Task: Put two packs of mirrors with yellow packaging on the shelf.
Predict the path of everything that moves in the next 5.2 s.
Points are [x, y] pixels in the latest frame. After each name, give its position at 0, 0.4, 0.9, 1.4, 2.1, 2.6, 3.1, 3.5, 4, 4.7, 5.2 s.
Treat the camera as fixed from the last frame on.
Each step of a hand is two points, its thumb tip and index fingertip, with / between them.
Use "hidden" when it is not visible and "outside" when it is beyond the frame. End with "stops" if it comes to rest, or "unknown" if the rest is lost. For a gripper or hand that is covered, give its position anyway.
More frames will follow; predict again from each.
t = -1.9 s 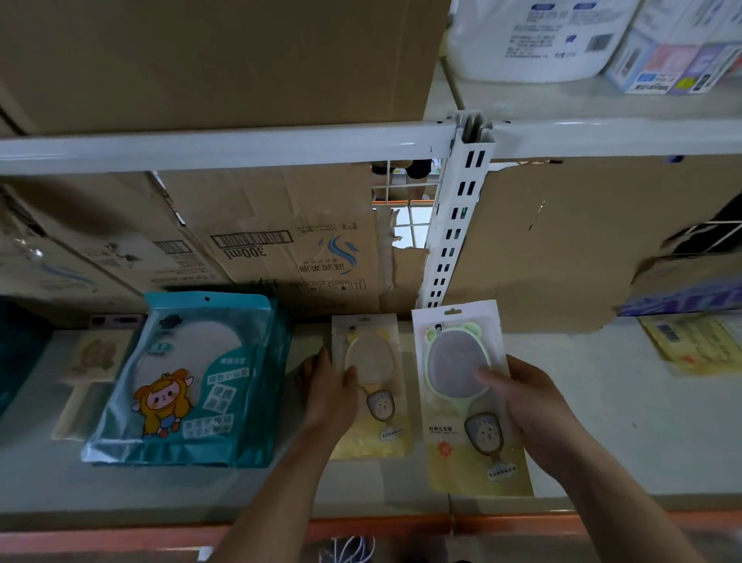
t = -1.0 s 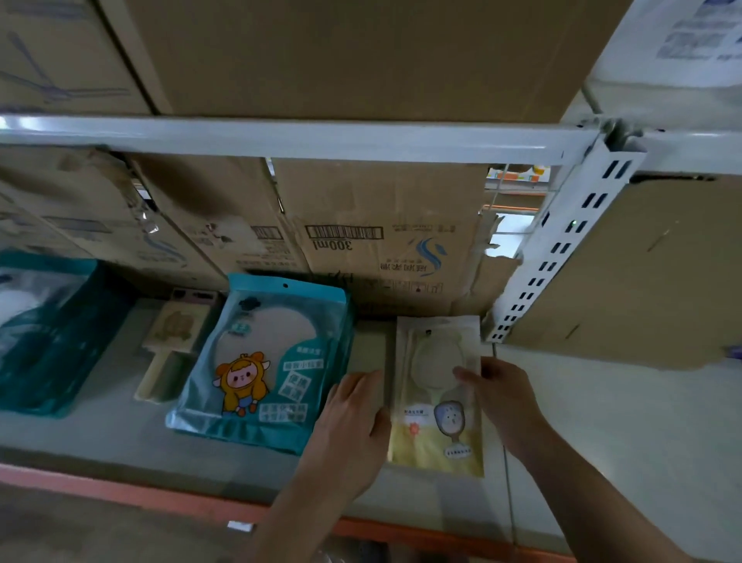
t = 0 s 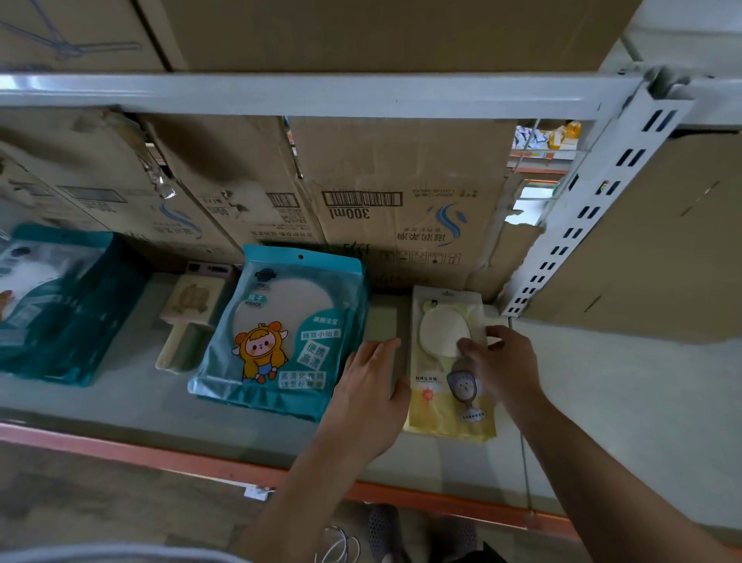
left hand: [404, 370]/[396, 327] [415, 371]/[405, 324] outside/[535, 485] outside outside outside outside outside outside outside/[736, 386] [721, 418]/[712, 381]
right hand: [461, 340]/[477, 333] [519, 351]/[538, 330] outside outside outside outside outside outside outside outside outside

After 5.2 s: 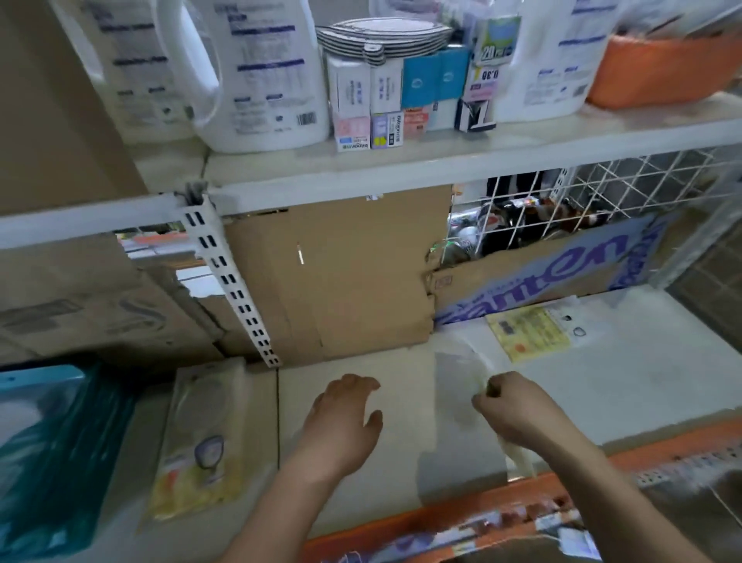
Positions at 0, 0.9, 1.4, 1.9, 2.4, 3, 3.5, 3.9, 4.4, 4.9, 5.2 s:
yellow mirror pack: [493, 400] [449, 436] [466, 433] [466, 436] [458, 440] [450, 429] [453, 431] [440, 435] [434, 429] [300, 469] outside
yellow mirror pack: [541, 329] [541, 329] [529, 336] [523, 343] [573, 388] [514, 411] [505, 407] [504, 412] [495, 398] [481, 387] [408, 478]
left hand: [378, 404]/[378, 375] [466, 390]/[455, 368] [479, 380]/[467, 359] [483, 380]/[472, 357] [483, 375]/[473, 350] [436, 395]/[421, 374] [455, 407]/[413, 380] [445, 414]/[404, 409] [428, 412]/[395, 388] [277, 453]/[258, 414] outside
right hand: [478, 400]/[497, 412] [559, 378]/[565, 379] [585, 330]/[610, 337] [597, 346]/[600, 356] [643, 352]/[639, 363] [481, 354]/[492, 350] [510, 391]/[542, 356] [507, 393]/[530, 398] [512, 383]/[512, 373] [511, 403]/[502, 380] outside/[381, 562]

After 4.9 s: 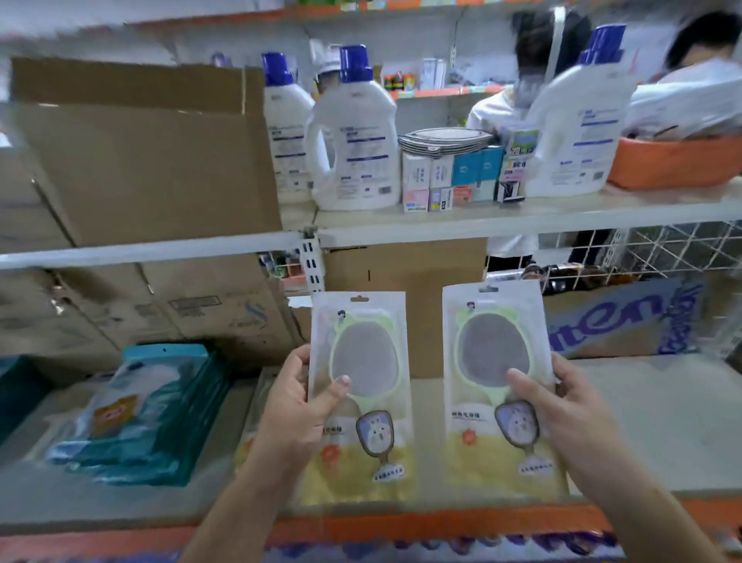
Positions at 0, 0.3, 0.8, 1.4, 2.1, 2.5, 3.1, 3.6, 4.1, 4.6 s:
yellow mirror pack: [359, 397] [209, 444] [140, 475] [205, 430] [246, 388] [264, 395] [276, 409] [254, 401] hidden hidden
yellow mirror pack: [501, 391] [407, 439] [352, 456] [364, 404] [313, 373] [320, 366] [328, 379] [300, 390] [267, 402] [273, 409]
left hand: [347, 384]/[338, 359] [202, 419]/[190, 384] [134, 446]/[124, 409] [186, 429]/[170, 378] [243, 388]/[236, 366] [259, 395]/[250, 370] [258, 420]/[261, 387] [242, 391]/[240, 373] [228, 429]/[227, 400] [226, 431]/[224, 401]
right hand: [510, 376]/[505, 362] [413, 424]/[407, 408] [361, 441]/[353, 425] [373, 385]/[365, 370] [327, 364]/[326, 356] [331, 363]/[328, 357] [340, 375]/[338, 369] [312, 385]/[308, 382] [276, 393]/[275, 396] [278, 399]/[297, 392]

